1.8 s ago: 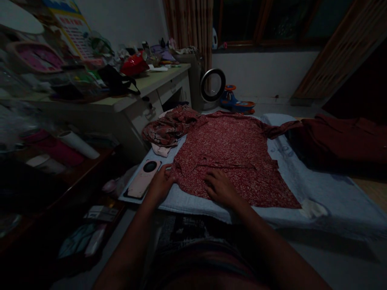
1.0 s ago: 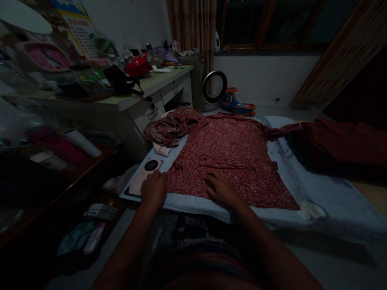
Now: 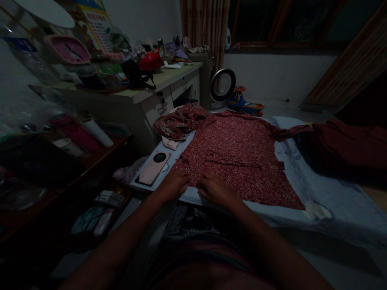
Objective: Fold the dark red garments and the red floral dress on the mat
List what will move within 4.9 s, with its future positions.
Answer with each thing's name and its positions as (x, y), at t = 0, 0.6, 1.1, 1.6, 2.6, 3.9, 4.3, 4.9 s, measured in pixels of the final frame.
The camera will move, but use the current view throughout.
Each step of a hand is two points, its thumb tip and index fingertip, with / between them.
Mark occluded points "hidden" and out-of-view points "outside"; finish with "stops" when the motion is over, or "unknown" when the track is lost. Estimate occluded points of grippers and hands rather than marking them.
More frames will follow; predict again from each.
left hand: (185, 185)/(187, 186) (184, 182)/(186, 185) (200, 179)/(203, 181) (200, 168)/(203, 166) (183, 160)/(185, 160) (232, 194)/(232, 194) (229, 191)/(230, 194) (227, 196)/(229, 198)
right hand: (202, 187)/(202, 186) (208, 188)/(204, 189) (272, 203)/(267, 201) (275, 179)/(274, 182) (302, 191)/(295, 188) (292, 198)/(285, 200) (291, 199)/(284, 197) (314, 202)/(306, 192)

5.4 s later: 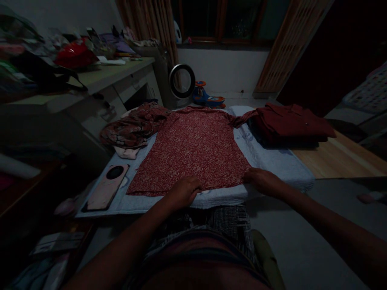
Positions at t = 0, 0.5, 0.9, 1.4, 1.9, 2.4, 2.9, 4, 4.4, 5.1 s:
left hand: (197, 190)/(201, 192) (198, 189)/(200, 192) (194, 170)/(198, 162) (171, 182)/(179, 178) (164, 189)/(167, 187) (156, 193)/(161, 194) (144, 197)/(152, 194) (160, 191)/(159, 195) (221, 188)/(222, 187) (229, 188)/(230, 186)
right hand: (249, 179)/(243, 182) (223, 178)/(221, 180) (214, 163)/(212, 160) (220, 186)/(215, 185) (211, 186)/(209, 188) (211, 187)/(209, 191) (211, 188)/(209, 192) (243, 184)/(240, 183) (241, 181)/(239, 184) (250, 180)/(247, 180)

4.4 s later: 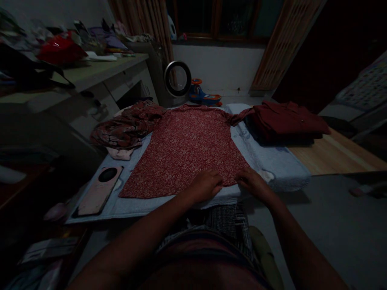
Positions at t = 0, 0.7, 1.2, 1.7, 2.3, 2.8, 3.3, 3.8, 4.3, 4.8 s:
left hand: (219, 187)/(219, 186) (226, 187)/(228, 185) (226, 188)/(226, 187) (215, 173)/(216, 161) (224, 173)/(224, 161) (229, 173)/(230, 161) (229, 174)/(230, 161) (234, 176)/(237, 165) (232, 175)/(234, 161) (207, 173)/(209, 161)
right hand: (238, 180)/(237, 183) (248, 178)/(244, 178) (249, 179)/(247, 182) (226, 165)/(225, 156) (239, 156)/(239, 157) (241, 163)/(242, 155) (243, 165)/(245, 158) (248, 167)/(247, 162) (240, 161)/(239, 160) (230, 160)/(232, 151)

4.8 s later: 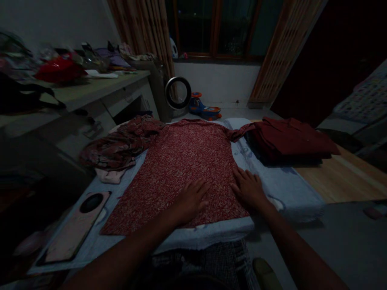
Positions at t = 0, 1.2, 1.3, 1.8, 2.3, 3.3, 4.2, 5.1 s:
left hand: (206, 200)/(209, 184) (183, 152)/(186, 150) (187, 150)/(189, 148) (178, 144)/(175, 141) (163, 140)/(164, 138) (155, 142)/(153, 139) (176, 144)/(173, 140) (185, 147)/(182, 141)
right hand: (232, 182)/(233, 172) (194, 148)/(194, 149) (190, 148)/(190, 149) (208, 145)/(208, 144) (218, 142)/(220, 140) (206, 145)/(205, 143) (223, 137)/(224, 134) (208, 142)/(211, 141)

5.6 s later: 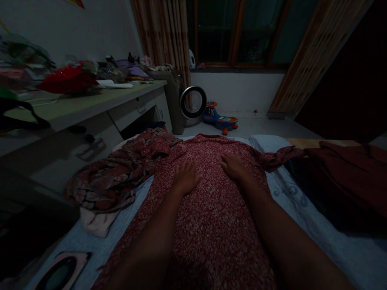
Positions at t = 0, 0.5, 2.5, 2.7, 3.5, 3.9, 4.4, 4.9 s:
right hand: (221, 163)/(220, 158) (212, 158)/(213, 154) (206, 162)/(208, 156) stops

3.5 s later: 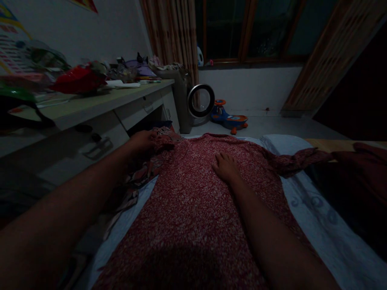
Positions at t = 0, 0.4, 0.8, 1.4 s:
left hand: (159, 145)/(160, 142) (134, 142)/(135, 139) (169, 141)/(167, 143) (149, 139)/(148, 136)

